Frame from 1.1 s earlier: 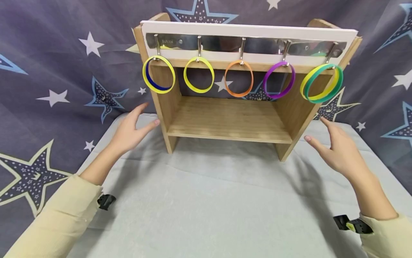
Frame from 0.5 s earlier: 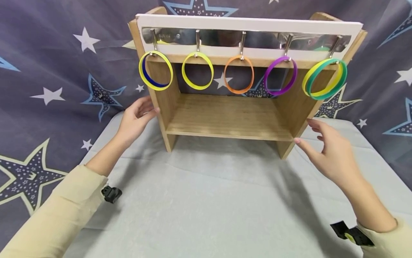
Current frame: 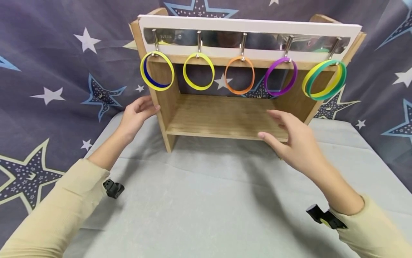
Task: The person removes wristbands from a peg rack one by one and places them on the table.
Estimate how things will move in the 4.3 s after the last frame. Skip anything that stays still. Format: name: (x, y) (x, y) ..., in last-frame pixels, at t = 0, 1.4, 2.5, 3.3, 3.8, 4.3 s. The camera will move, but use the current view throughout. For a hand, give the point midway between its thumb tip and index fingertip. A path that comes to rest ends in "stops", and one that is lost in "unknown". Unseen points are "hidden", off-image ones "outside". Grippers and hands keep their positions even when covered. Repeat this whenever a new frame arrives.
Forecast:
right hand: (259, 123) (188, 97) (165, 81) (158, 78) stops

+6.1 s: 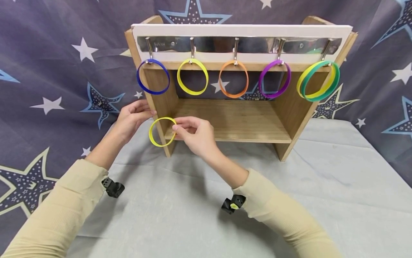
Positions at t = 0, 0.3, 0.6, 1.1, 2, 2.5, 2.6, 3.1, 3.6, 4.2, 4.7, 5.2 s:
yellow wristband: (163, 132) (163, 142) (162, 150) (160, 162) (160, 176) (155, 179) (154, 179) (156, 182) stops
right hand: (170, 125) (169, 134) (168, 142) (165, 155) (166, 171) (161, 173) (160, 173) (162, 176) (165, 174) (170, 156) (173, 138) (172, 123)

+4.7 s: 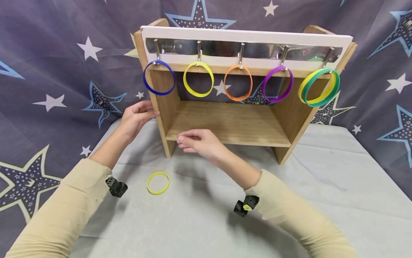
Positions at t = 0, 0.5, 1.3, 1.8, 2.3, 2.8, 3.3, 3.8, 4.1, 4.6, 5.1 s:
right hand: (176, 139) (176, 124) (171, 105) (173, 91) (172, 88) (170, 86) (165, 85) (164, 83) (168, 84) (171, 80) (170, 82)

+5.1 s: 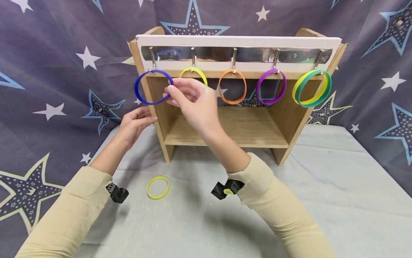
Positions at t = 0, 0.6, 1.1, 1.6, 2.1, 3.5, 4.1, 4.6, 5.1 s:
blue wristband: (154, 87) (160, 123) (164, 141) (169, 156) (175, 173) (181, 188) stops
right hand: (166, 88) (168, 116) (170, 133) (174, 147) (178, 163) (184, 172) (190, 158) (197, 144) (203, 131)

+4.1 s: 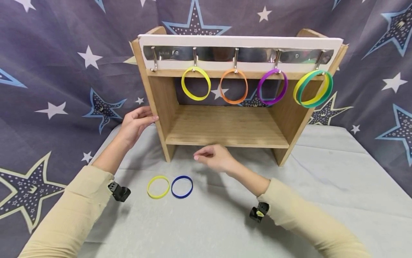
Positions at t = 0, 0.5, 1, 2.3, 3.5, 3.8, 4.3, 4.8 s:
yellow wristband: (196, 84) (196, 84) (196, 84) (196, 84) (195, 84) (193, 84) (192, 83) (189, 96)
right hand: (191, 157) (198, 143) (205, 130) (209, 101) (200, 87) (200, 85) (200, 82) (197, 93)

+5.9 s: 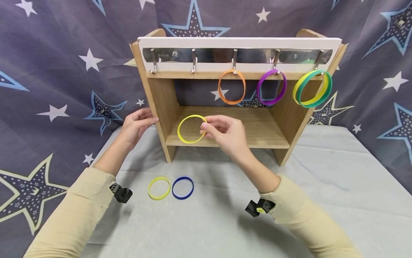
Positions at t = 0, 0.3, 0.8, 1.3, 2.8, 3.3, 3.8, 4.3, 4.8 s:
yellow wristband: (192, 129) (195, 136) (203, 153) (206, 171) (205, 189) stops
right hand: (198, 123) (200, 130) (206, 145) (208, 163) (211, 171) (223, 144) (239, 116) (246, 98) (242, 91)

